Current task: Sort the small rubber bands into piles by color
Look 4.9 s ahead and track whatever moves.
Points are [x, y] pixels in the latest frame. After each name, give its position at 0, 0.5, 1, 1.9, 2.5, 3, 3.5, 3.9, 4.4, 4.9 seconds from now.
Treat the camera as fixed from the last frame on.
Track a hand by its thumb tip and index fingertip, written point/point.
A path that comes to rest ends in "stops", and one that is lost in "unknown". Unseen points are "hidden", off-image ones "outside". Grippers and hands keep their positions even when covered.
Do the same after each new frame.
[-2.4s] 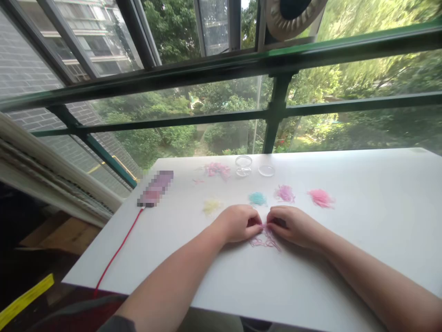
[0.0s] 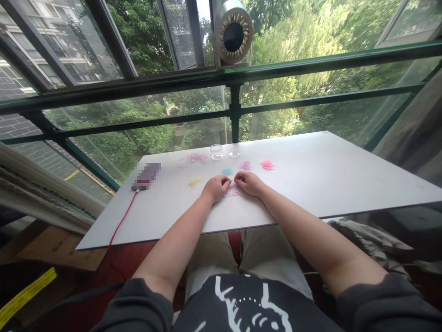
small purple rubber band: hidden hidden [237, 176] [238, 176] [248, 167] [248, 165] hidden hidden hidden hidden
right hand: [237, 182]/[235, 182] [236, 180]/[235, 181] [239, 177]/[237, 177] [239, 179]/[238, 179] [249, 169]/[246, 169] [250, 166]/[247, 166] [232, 182]/[231, 178] stops

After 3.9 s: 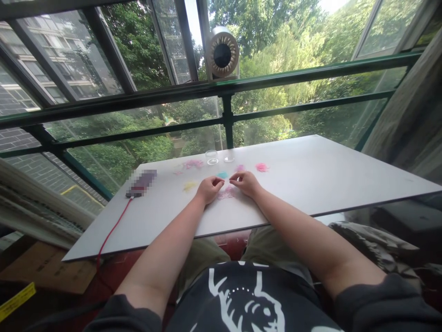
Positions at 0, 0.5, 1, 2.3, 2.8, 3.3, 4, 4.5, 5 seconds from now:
small purple rubber band: [229, 181] [229, 181] [228, 182] [242, 174] [242, 174] hidden hidden hidden hidden
left hand: [224, 183]/[224, 183] [225, 184]/[224, 184] [225, 186]/[224, 187] [210, 178]/[215, 176] [208, 179]/[209, 184] [208, 180]/[209, 184] [226, 190]/[227, 190] stops
right hand: [229, 181]/[229, 182] [229, 183]/[228, 183] [229, 184]/[228, 184] [244, 177]/[242, 177] [244, 176]/[242, 177] [243, 177]/[241, 177] [238, 188]/[236, 188] stops

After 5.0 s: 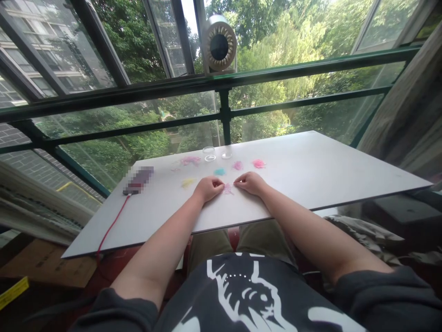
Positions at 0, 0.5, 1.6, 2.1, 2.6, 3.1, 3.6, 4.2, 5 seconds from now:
right hand: [236, 184]/[234, 184] [236, 185]/[235, 185] [271, 166]/[267, 164] [269, 167]/[264, 167] [256, 171]/[254, 173] [231, 187]/[233, 187] [234, 185]/[233, 186] [235, 181]/[234, 182] [228, 183]/[228, 183]

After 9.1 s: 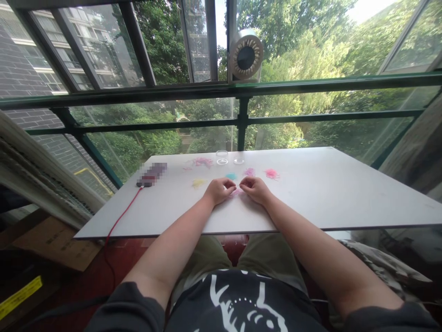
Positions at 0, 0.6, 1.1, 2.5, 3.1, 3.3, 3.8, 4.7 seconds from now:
small purple rubber band: [240, 185] [240, 185] [251, 175] hidden hidden hidden hidden hidden
right hand: [241, 187]/[240, 188] [242, 185]/[241, 187] [253, 177]/[251, 178] [244, 188]/[242, 189] [241, 190]/[237, 185] [239, 190]/[236, 188] [241, 188]/[239, 189] [244, 185]/[242, 186]

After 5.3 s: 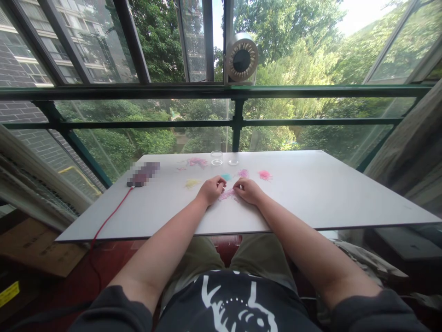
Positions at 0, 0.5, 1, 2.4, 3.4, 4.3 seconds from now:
small purple rubber band: hidden hidden hidden hidden [231, 189] [246, 175]
right hand: [236, 189]/[234, 190] [237, 188]/[234, 189] [236, 188]/[233, 190] [235, 189]/[234, 189] [233, 191]/[231, 189] [247, 174]/[245, 176]

